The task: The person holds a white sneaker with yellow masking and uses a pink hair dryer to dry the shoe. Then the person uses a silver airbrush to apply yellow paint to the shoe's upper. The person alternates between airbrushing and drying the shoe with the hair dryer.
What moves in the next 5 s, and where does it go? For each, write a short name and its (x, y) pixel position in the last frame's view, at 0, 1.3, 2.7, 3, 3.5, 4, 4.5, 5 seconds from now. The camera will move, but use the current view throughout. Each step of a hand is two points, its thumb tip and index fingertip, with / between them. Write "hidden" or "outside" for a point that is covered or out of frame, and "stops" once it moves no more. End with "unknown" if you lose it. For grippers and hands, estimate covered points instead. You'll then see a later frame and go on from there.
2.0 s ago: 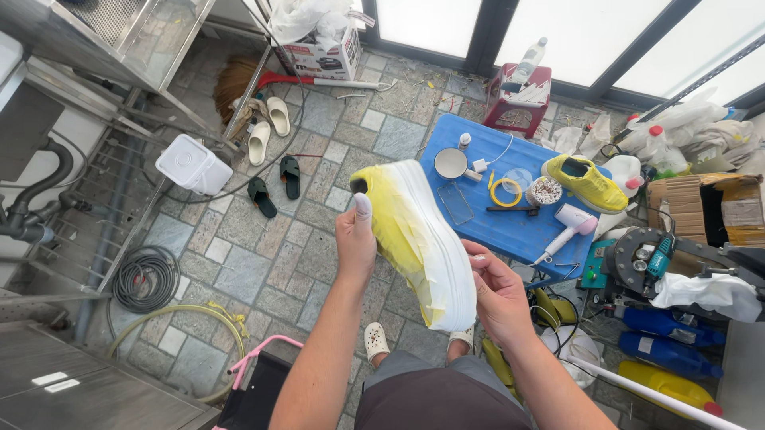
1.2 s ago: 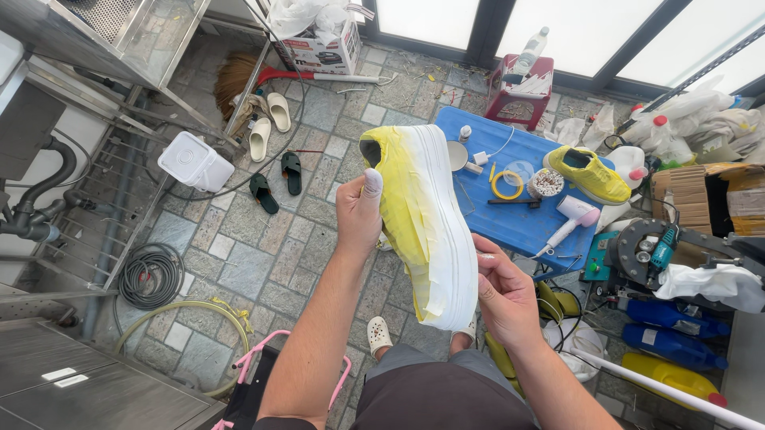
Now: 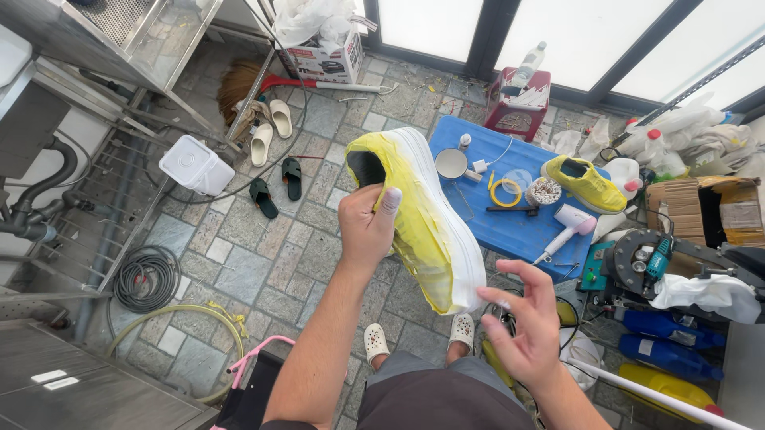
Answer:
white sneaker with yellow masking tape: (421, 220) (440, 273) (441, 275) (443, 277) (445, 277) (456, 258) (451, 260) (439, 252)
left hand: (397, 188)/(399, 200) (413, 245)/(418, 237) (403, 243)/(418, 246) (405, 243)/(421, 244) (411, 249)/(426, 253) (431, 275)/(434, 276) (457, 287)/(445, 265) (437, 277)/(425, 253)
right hand: (485, 317)/(484, 287) (487, 287)/(477, 261) (459, 296)/(490, 261) (467, 287)/(492, 256) (476, 284)/(497, 246) (478, 277)/(509, 248) (492, 295)/(510, 257) (489, 278)/(486, 229)

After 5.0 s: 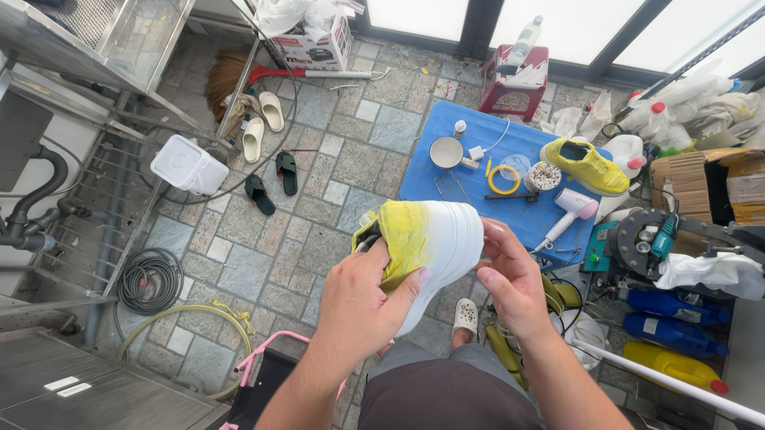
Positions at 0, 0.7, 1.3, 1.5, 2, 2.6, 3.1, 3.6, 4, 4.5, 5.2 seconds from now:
white sneaker with yellow masking tape: (428, 248) (441, 257) (445, 257) (447, 256) (448, 258) (446, 258) (453, 256) (454, 258) (453, 257) (457, 257) (460, 258)
left hand: (426, 275)/(413, 251) (445, 286)/(430, 252) (447, 289)/(432, 258) (449, 291)/(435, 256) (454, 294)/(438, 260) (452, 291)/(440, 263) (450, 297)/(445, 257) (458, 282)/(447, 259) (457, 281)/(447, 262) (457, 288)/(448, 256) (467, 280)/(456, 262)
right hand: (480, 273)/(475, 221) (483, 285)/(483, 237) (489, 287)/(488, 237) (490, 286)/(492, 236) (495, 285)/(496, 237) (495, 283)/(495, 238) (496, 284)/(500, 237) (496, 287)/(501, 239) (496, 287)/(500, 241) (495, 288)/(505, 241) (503, 288)/(513, 241)

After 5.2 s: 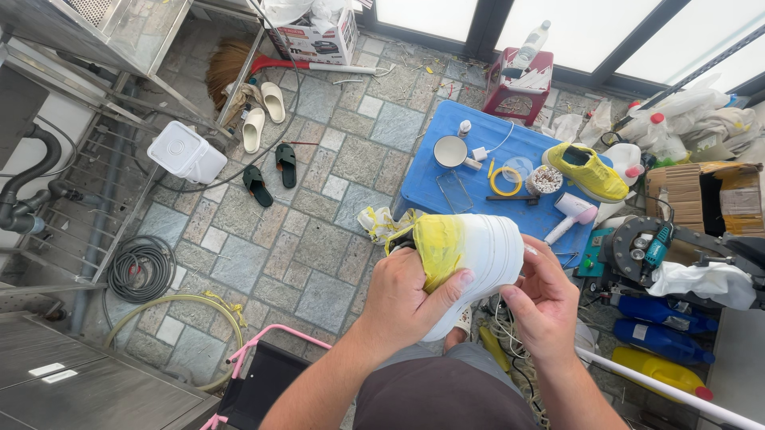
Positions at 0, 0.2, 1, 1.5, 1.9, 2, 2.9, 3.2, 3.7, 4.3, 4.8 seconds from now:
white sneaker with yellow masking tape: (464, 257) (467, 256) (467, 256) (460, 257) (456, 263) (446, 270) (395, 306) (425, 327) (470, 331) (461, 338) (400, 307)
left hand: (472, 279)/(461, 260) (473, 291)/(462, 258) (476, 297)/(463, 258) (469, 286)/(459, 268) (464, 278)/(457, 261) (453, 270)/(448, 250) (389, 282)/(399, 273) (384, 382)/(406, 345) (440, 358)/(428, 348) (410, 417)/(429, 379) (362, 329)/(369, 322)
right hand: (505, 289)/(516, 243) (508, 288)/(515, 241) (511, 287)/(519, 240) (507, 284)/(509, 240) (504, 277)/(500, 237) (503, 277)/(497, 237) (444, 340)/(445, 308) (505, 336)/(454, 329) (548, 344)/(485, 337) (529, 398)/(488, 338) (421, 405)/(425, 336)

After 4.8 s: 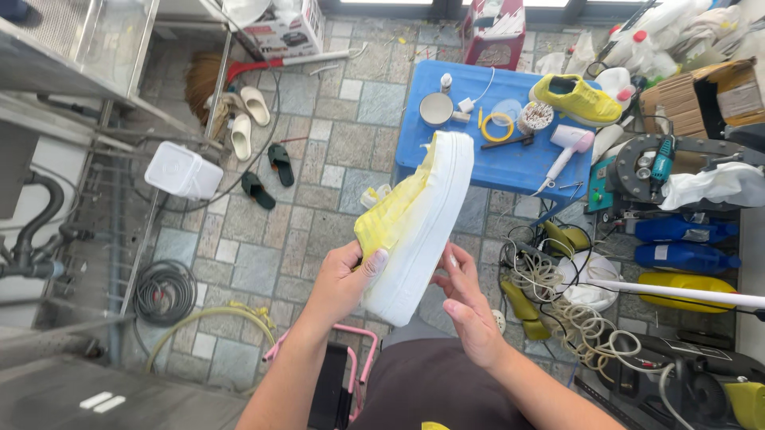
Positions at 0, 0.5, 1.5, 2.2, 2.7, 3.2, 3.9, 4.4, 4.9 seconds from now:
white sneaker with yellow masking tape: (416, 227) (439, 223) (514, 220) (516, 209) (457, 179) (349, 170) (310, 176) stops
silver airbrush spray gun: hidden hidden outside outside (679, 387) (464, 204) (392, 229) (419, 207) (406, 225)
left hand: (384, 254)/(389, 253) (402, 228)/(406, 235) (492, 213)/(490, 217) (486, 213)/(483, 213) (428, 185)/(421, 187) (323, 180)/(314, 182) (290, 190)/(281, 200) (294, 192)/(286, 202) (295, 192)/(289, 198)
right hand: (452, 306)/(444, 247) (504, 300)/(498, 271) outside outside (613, 366)/(604, 350) (449, 240)/(454, 235) (397, 271)/(408, 284) (416, 245)/(419, 247) (405, 265)/(410, 278)

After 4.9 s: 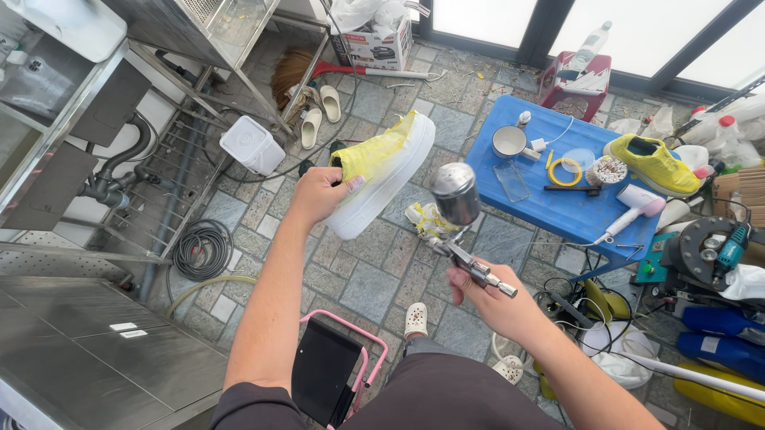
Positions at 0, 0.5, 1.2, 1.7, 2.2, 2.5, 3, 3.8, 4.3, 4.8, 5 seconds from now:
white sneaker with yellow masking tape: (381, 172) (383, 172) (377, 168) (381, 172) (376, 171) (377, 179) (378, 182) (382, 186) (367, 204) (361, 203) (358, 202)
silver airbrush spray gun: (460, 233) (482, 220) (439, 243) (489, 215) (436, 241) (502, 203) (451, 236) (480, 224) (499, 216) (429, 243) (421, 261)
left hand: (360, 181)/(352, 186) (364, 182)/(354, 186) (358, 177)/(353, 178) (357, 184)/(353, 184) (354, 182)/(350, 185) (351, 191)/(350, 192) (354, 200)/(348, 196) (353, 209)/(351, 200) (353, 206)/(358, 212) (343, 188)/(351, 205) (343, 183)/(349, 203)
right hand: (451, 270)/(452, 285) (469, 255)/(464, 262) (438, 281)/(446, 304) (471, 243)/(470, 248) (434, 282)/(436, 300) (483, 230)/(479, 239) (453, 273)/(454, 293) (471, 256)/(472, 275) (475, 240)/(484, 247) (419, 272)/(438, 280) (416, 291)/(436, 306)

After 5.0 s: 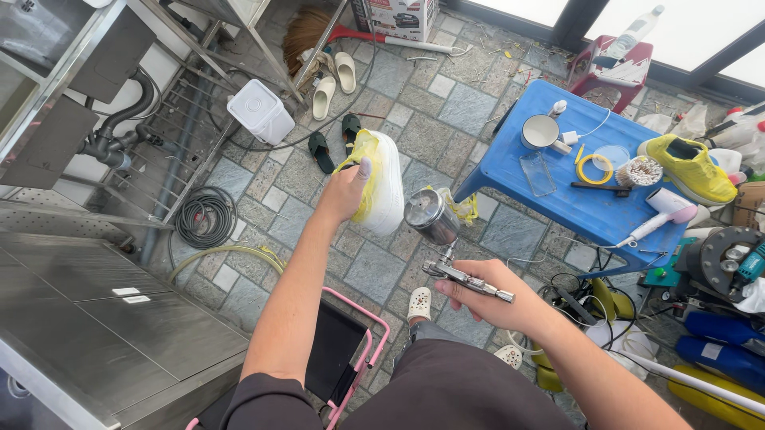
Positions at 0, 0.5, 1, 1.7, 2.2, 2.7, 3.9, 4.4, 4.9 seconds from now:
white sneaker with yellow masking tape: (377, 183) (382, 192) (372, 211) (366, 226) (370, 267) (356, 247) (349, 230) (350, 232) (364, 243)
silver airbrush spray gun: (446, 253) (460, 220) (580, 189) (722, 353) (701, 341) (473, 280) (448, 267) (429, 295) (476, 241)
left hand: (364, 162)/(366, 183) (377, 172)/(375, 193) (361, 175)/(373, 198) (352, 195)/(361, 206) (354, 263)/(356, 253) (369, 262)/(353, 242) (359, 244)/(349, 224) (361, 239)/(344, 223) (359, 256)/(350, 237)
right hand: (439, 285)/(457, 300) (444, 249)/(459, 253) (490, 256)/(515, 225) outside/(518, 413) outside/(640, 414) (460, 307)/(472, 308) (435, 298)/(452, 303) (430, 333)/(441, 344) (462, 270)/(469, 272)

